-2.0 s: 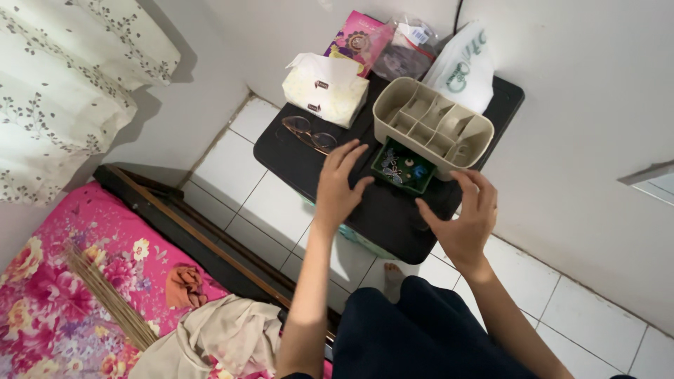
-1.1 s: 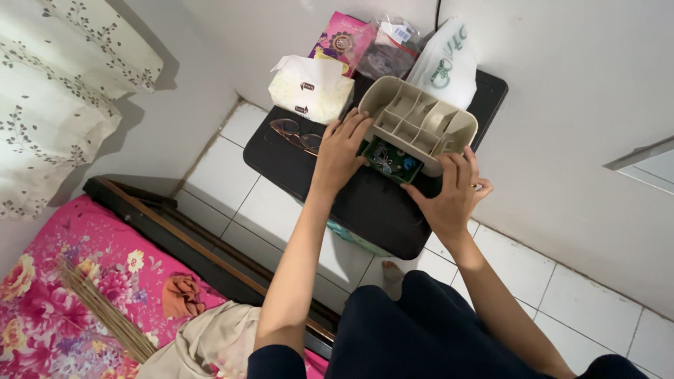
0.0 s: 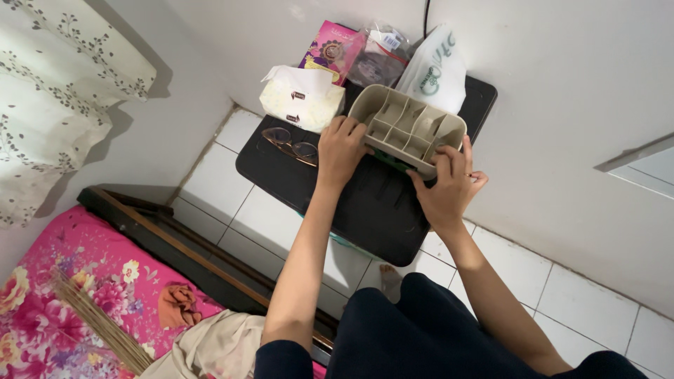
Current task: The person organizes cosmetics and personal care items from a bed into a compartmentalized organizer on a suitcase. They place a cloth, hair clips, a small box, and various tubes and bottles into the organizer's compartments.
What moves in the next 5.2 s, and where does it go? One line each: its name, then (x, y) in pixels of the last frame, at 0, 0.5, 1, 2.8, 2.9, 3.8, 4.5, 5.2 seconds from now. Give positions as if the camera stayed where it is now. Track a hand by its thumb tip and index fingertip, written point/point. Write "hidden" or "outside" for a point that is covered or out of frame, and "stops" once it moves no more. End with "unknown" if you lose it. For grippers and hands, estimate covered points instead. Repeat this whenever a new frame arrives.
small green drawer: (392, 161) (392, 162) (401, 165) (415, 160) (409, 169) stops
left hand: (369, 151)/(366, 130) (370, 152)/(366, 122) (384, 169)/(385, 156) unknown
right hand: (410, 172)/(431, 163) (413, 172)/(433, 164) (422, 165)/(431, 158) (388, 213)/(398, 189) (369, 228)/(379, 207) outside outside outside

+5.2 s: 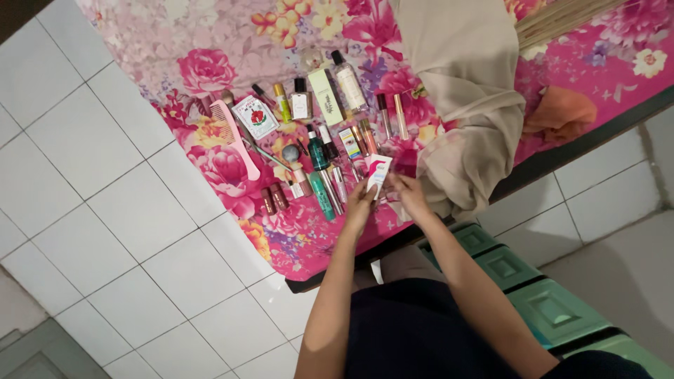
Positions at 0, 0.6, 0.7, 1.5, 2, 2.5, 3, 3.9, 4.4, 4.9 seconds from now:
white and pink cream tube: (377, 173) (368, 168) (371, 168) (550, 212) outside outside outside outside outside outside
magenta plastic spatula: (406, 162) (461, 189) (471, 194) (582, 248) outside outside outside outside outside outside
left hand: (375, 186)/(377, 180) (371, 185)/(371, 177) (375, 185)/(375, 177) (562, 255)/(567, 242) outside outside outside outside outside outside
right hand: (391, 176)/(385, 174) (412, 158)/(413, 152) (413, 157)/(416, 152) (622, 253)/(631, 243) outside outside outside outside outside outside

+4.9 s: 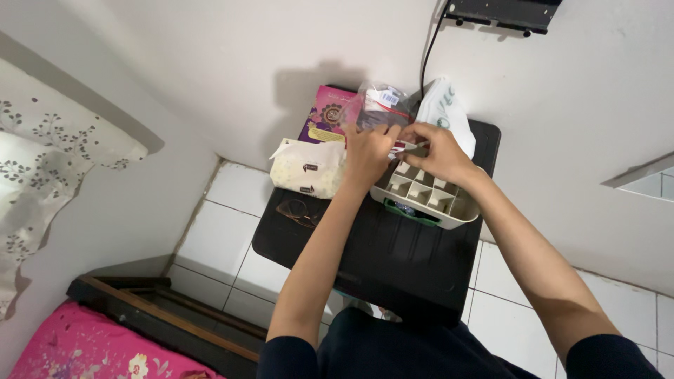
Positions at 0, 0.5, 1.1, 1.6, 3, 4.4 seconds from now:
left hand: (390, 147)/(395, 133) (359, 157)/(348, 144) (277, 337)/(285, 323) outside outside outside
right hand: (404, 159)/(402, 138) (415, 146)/(419, 121) (303, 348)/(290, 343) outside outside outside

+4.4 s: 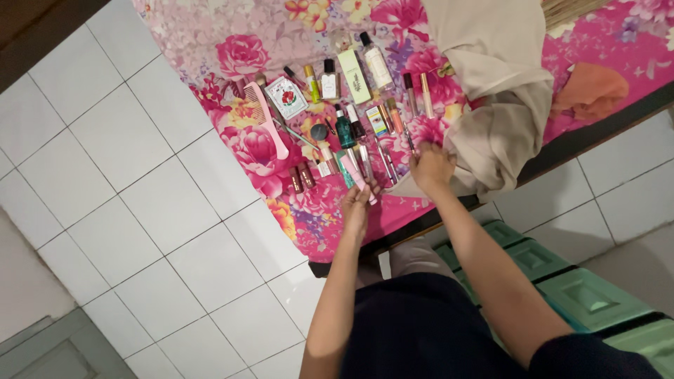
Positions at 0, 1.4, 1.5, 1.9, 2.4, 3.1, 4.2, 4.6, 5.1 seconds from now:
slim light pink tube: (357, 177) (351, 184) (352, 185) (352, 187) (384, 174) (498, 194) outside outside outside
long silver metal tool: (386, 162) (386, 162) (394, 158) (400, 152) (439, 178) (580, 295) outside outside hidden
short dark metal tool: (410, 142) (400, 153) (401, 155) (404, 156) (438, 166) (621, 305) outside outside outside
left hand: (366, 187)/(369, 179) (364, 196)/(366, 190) (364, 197)/(367, 191) (366, 201)/(369, 195) (406, 202)/(405, 202) (540, 252)/(521, 255) outside outside outside
right hand: (412, 157)/(420, 151) (398, 169)/(403, 166) (396, 172)/(404, 170) (399, 168)/(404, 167) (430, 190)/(430, 185) (598, 300)/(602, 286) outside outside outside

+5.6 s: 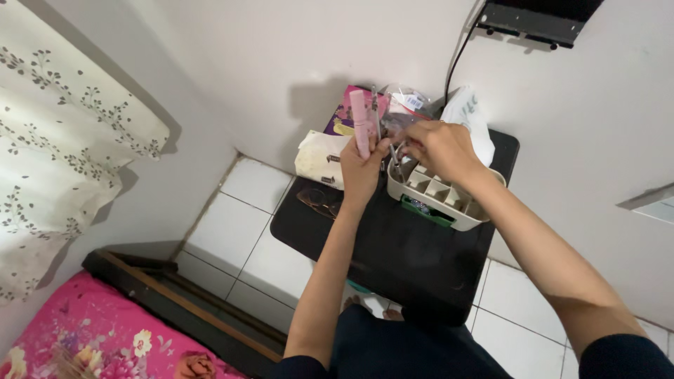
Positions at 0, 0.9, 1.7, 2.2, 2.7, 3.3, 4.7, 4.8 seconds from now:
slim light pink tube: (360, 122) (367, 117) (359, 128) (362, 133) (375, 132) (365, 144) (403, 127) (419, 127)
long silver metal tool: (378, 124) (384, 116) (384, 127) (389, 130) (406, 131) (428, 135) hidden hidden
left hand: (387, 140)/(379, 143) (394, 134)/(383, 142) (388, 146)/(377, 151) (392, 149)/(381, 153) (405, 155)/(397, 151) (373, 154)/(380, 159) (409, 153)/(409, 145) (418, 154)/(416, 143)
right hand: (407, 152)/(405, 138) (405, 150)/(404, 120) (414, 145)/(413, 123) (410, 153)/(404, 129) (421, 127)/(418, 112) (429, 125)/(431, 101) (422, 134)/(421, 95) (417, 137)/(415, 98)

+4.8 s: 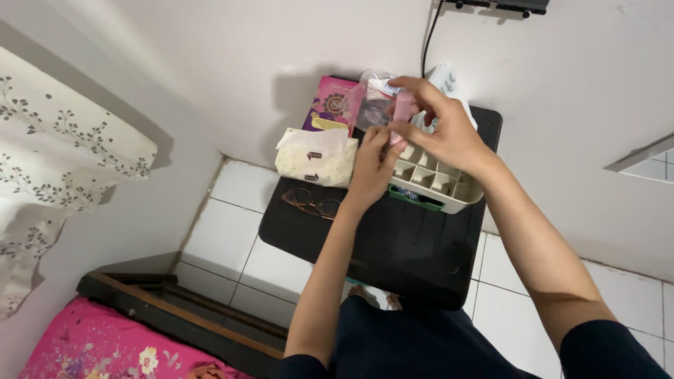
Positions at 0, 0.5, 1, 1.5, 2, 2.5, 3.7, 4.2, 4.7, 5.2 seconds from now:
slim light pink tube: (401, 117) (412, 118) (401, 131) (399, 138) (401, 138) (400, 138) (399, 143) (399, 143) (399, 143) hidden
beige compartment organizer: (432, 175) (432, 175) (432, 175) (432, 175) (432, 175) (432, 175) (412, 167) (438, 169) (438, 169) hidden
left hand: (403, 144)/(400, 133) (387, 156)/(377, 140) (388, 162)/(376, 144) (394, 157)/(381, 129) (394, 149)/(379, 128) (390, 149)/(376, 131) (392, 194)/(362, 163) (363, 267)/(340, 247) outside outside
right hand: (399, 128)/(394, 88) (407, 118)/(414, 90) (396, 139)/(396, 115) (399, 145)/(392, 119) (399, 148)/(399, 116) (400, 151)/(403, 114) (438, 222)/(434, 142) (404, 288)/(388, 252) outside outside

